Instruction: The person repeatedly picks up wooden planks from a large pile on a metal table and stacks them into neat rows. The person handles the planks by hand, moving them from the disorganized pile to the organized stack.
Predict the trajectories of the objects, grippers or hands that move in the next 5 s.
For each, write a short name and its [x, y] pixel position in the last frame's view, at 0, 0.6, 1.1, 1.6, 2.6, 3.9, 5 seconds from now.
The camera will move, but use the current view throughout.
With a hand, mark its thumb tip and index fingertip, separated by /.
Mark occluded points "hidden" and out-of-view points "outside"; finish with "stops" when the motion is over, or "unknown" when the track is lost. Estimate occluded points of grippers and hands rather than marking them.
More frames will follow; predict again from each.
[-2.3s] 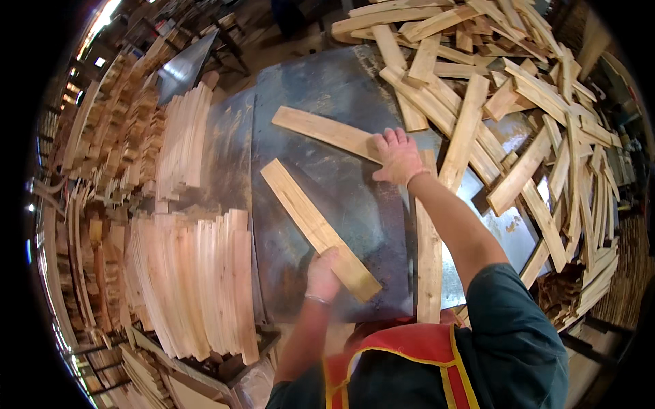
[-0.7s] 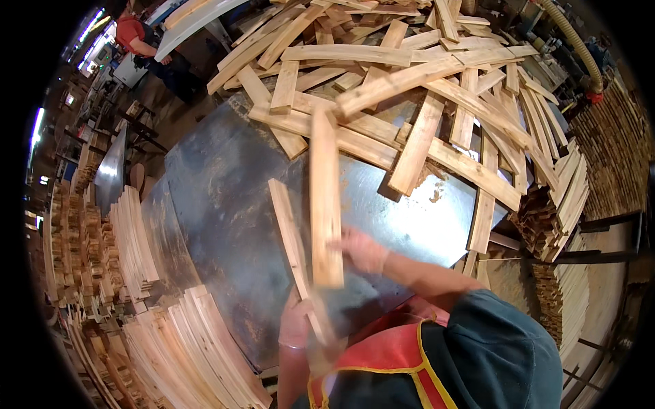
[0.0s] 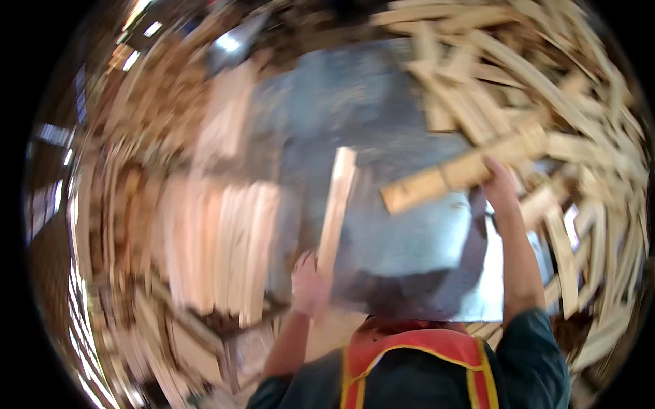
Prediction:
pale wooden plank: [334, 223] [251, 261] [251, 261] hidden hidden hidden hidden
pale wooden plank: [463, 170] [350, 235] [270, 249] [271, 252] [271, 252] hidden hidden
pale wooden plank: hidden [502, 155] [514, 146] [512, 145] [394, 248] [271, 251] hidden
pale wooden plank: hidden hidden [590, 162] [555, 168] [475, 248] [283, 253] hidden
pale wooden plank: hidden hidden hidden hidden [542, 161] [542, 161] [291, 253]
pale wooden plank: hidden hidden [515, 74] [515, 74] [515, 74] [515, 74] [508, 198]
left hand: [327, 275]/[314, 256] [341, 281]/[325, 266] [273, 272]/[255, 253] [365, 270]/[355, 238] [358, 299]/[353, 268] [375, 277]/[358, 245] [301, 285]/[282, 266]
right hand: [483, 168]/[480, 158] [344, 251]/[346, 251] [495, 167]/[509, 146] [516, 189]/[507, 166] [477, 246]/[502, 230] [481, 200]/[478, 182] [482, 223]/[508, 202]

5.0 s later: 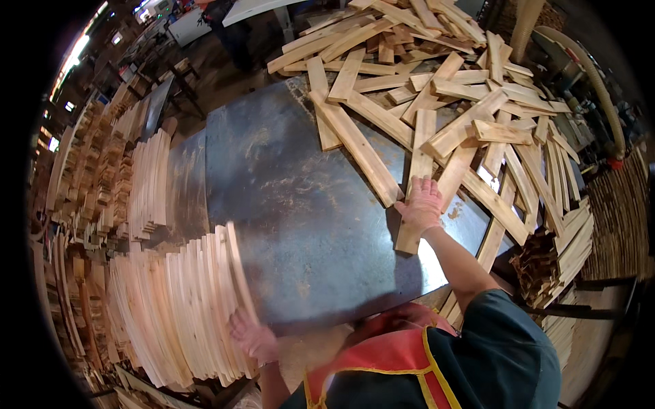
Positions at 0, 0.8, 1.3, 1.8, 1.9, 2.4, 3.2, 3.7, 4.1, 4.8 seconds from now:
pale wooden plank: [243, 286] [241, 303] [241, 303] [241, 303] hidden hidden hidden hidden hidden hidden
pale wooden plank: [418, 179] [296, 255] [290, 256] [273, 282] [250, 281] [242, 305] hidden hidden hidden hidden
pale wooden plank: [466, 123] [443, 133] [410, 168] [280, 276] [258, 274] [252, 305] [252, 305] [252, 305] [252, 305] hidden
long wooden plank: [355, 148] [355, 148] [355, 148] [355, 148] [355, 148] [351, 142] [344, 191] [287, 249] [259, 274] [260, 284]
knotty wooden plank: [504, 133] [504, 133] [504, 133] [504, 133] [504, 133] [504, 133] [485, 166] [360, 251] [310, 267] [345, 211]
left hand: [264, 324]/[239, 310] [336, 291]/[303, 268] [305, 297]/[293, 278] [301, 321]/[277, 303] [290, 325]/[258, 309] [326, 311]/[298, 289] [372, 271]/[353, 245] [301, 314]/[306, 296] [305, 335]/[290, 310] [342, 288]/[337, 273]
right hand: [402, 205]/[417, 179] [422, 167]/[437, 144] [400, 207]/[413, 174] [285, 303]/[295, 275] [268, 308]/[278, 282] [375, 196]/[384, 177] [479, 172]/[469, 169] [358, 306]/[355, 296] [336, 322]/[334, 303] [360, 273]/[353, 259]

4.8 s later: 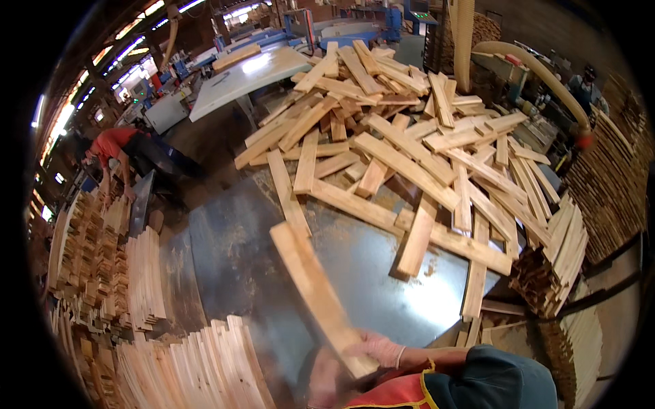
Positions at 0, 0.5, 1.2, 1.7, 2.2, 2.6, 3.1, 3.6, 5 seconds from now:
pale wooden plank: [411, 148] [400, 143] [336, 268] [265, 363] [263, 384] [263, 384] [263, 384] hidden hidden
pale wooden plank: [406, 170] [406, 170] [351, 253] [343, 273] [317, 307] [319, 299] [284, 352] [263, 382] [267, 378]
pale wooden plank: [418, 235] [418, 235] [418, 235] [418, 235] [412, 228] [388, 268] [337, 355] [273, 375] [273, 373]
long wooden plank: hidden hidden [379, 190] [379, 190] [379, 190] [379, 190] [379, 190] [379, 190] [286, 320]
long wooden plank: [356, 207] [356, 207] [356, 207] [356, 207] [356, 207] [356, 207] [356, 207] [356, 207] [295, 354]
left hand: [336, 362]/[329, 350] [382, 345]/[367, 335] [352, 327]/[348, 319] [294, 406]/[271, 399] [320, 368]/[290, 352] [322, 354]/[315, 347] [312, 401]/[300, 386] [293, 408]/[265, 400] [327, 388]/[313, 362]
right hand: [346, 347]/[339, 335] [416, 157]/[430, 141] [364, 344]/[368, 312] [362, 304]/[369, 292] [393, 243]/[401, 227] [404, 236]/[399, 236] [343, 368]/[341, 361] [284, 316]/[283, 300] [312, 342]/[307, 337]

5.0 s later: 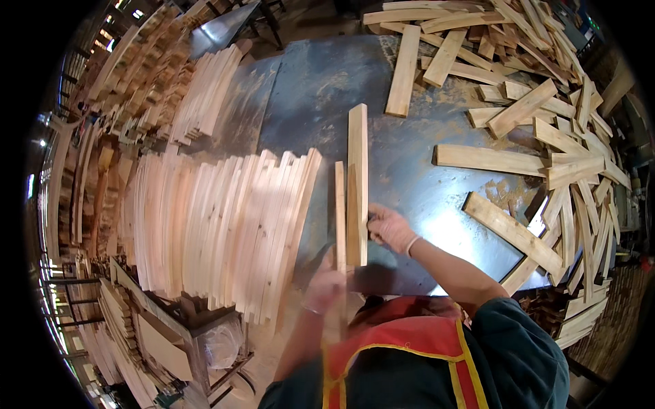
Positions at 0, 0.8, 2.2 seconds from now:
long wooden plank: [357, 184] [541, 182] hidden
long wooden plank: [340, 225] [320, 240] [301, 236]
yellowish wooden plank: [513, 231] [513, 231] [312, 237]
pale wooden plank: [530, 261] [530, 261] [503, 270]
left hand: [345, 278]/[346, 243] [314, 266]/[298, 236] [304, 286]/[288, 264]
right hand: [361, 222]/[357, 214] [340, 287]/[334, 276] [508, 250]/[530, 249]

